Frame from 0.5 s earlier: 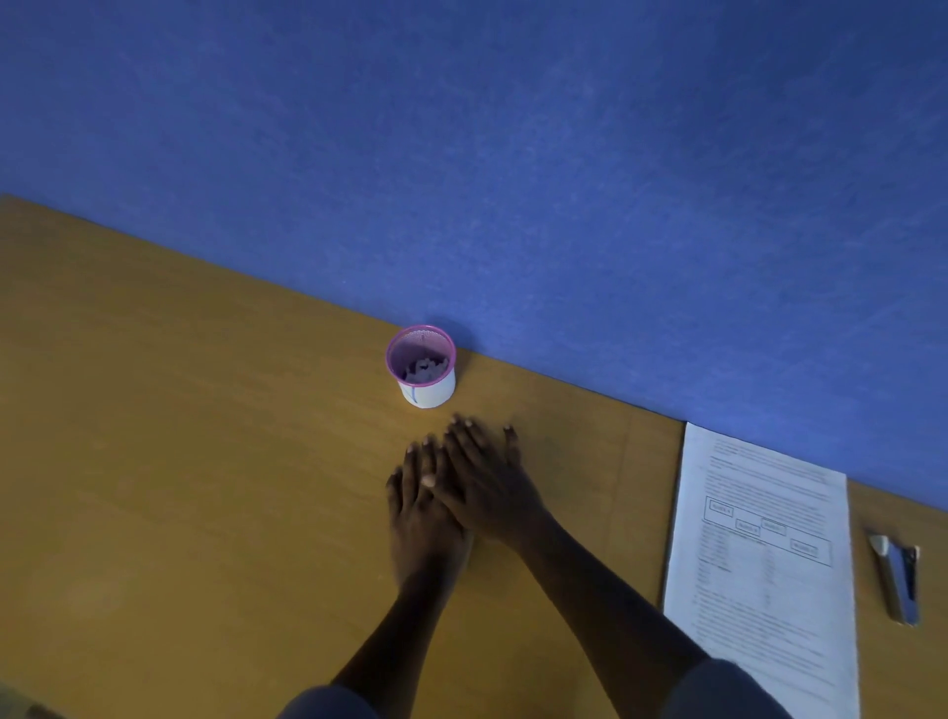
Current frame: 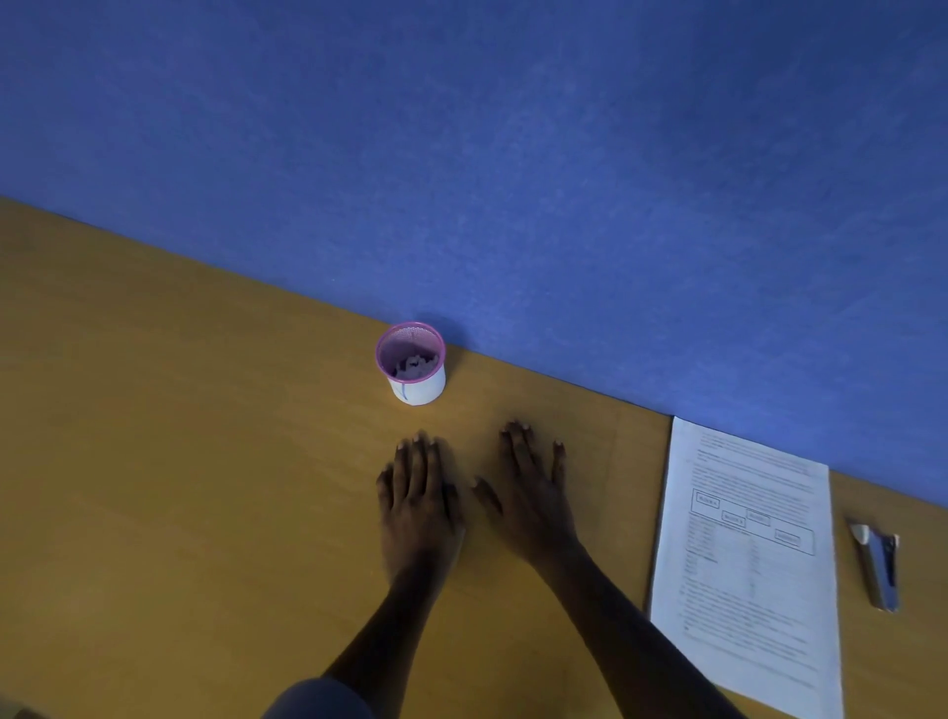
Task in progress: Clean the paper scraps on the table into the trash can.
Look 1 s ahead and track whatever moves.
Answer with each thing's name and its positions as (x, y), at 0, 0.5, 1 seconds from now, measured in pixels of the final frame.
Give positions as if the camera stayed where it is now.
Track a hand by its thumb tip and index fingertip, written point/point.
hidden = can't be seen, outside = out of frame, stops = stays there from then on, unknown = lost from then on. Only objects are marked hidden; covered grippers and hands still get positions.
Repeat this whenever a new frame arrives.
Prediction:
right hand: (478, 473)/(507, 437) (493, 459)/(485, 464) (455, 378)/(453, 384)

